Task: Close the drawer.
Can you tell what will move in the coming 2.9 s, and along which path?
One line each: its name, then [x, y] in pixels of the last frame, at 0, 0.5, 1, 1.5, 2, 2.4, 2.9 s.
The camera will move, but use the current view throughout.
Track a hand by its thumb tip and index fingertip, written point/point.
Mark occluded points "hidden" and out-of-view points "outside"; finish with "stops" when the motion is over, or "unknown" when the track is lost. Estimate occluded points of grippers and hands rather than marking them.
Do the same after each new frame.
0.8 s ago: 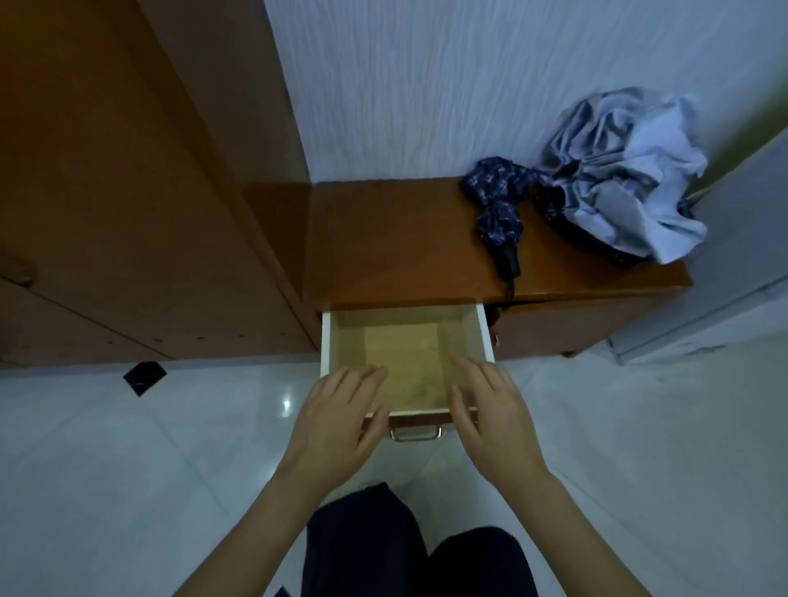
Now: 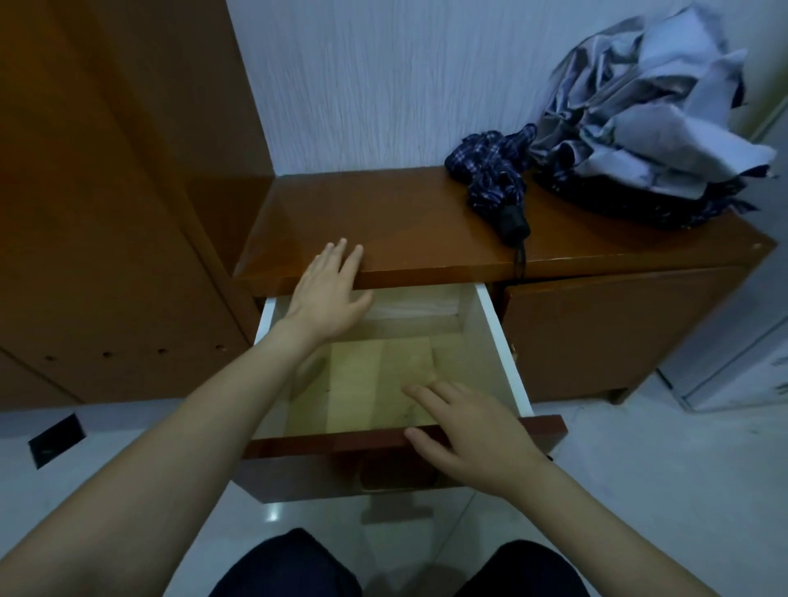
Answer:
wooden drawer with white sides and metal handle: [394, 394] [399, 396] [385, 363] [380, 337] [378, 326] [377, 322] [377, 316]
left hand: [372, 285]/[358, 240] [378, 292]/[360, 246] [377, 289]/[359, 245] [381, 318]/[356, 248] [364, 308]/[356, 248] [356, 303]/[352, 255] [355, 281]/[353, 245]
right hand: [405, 426]/[399, 380] [397, 438]/[392, 364] [389, 383]/[405, 294] [384, 330]/[414, 248] [387, 306]/[411, 253] [387, 300]/[412, 259] [400, 278]/[410, 248]

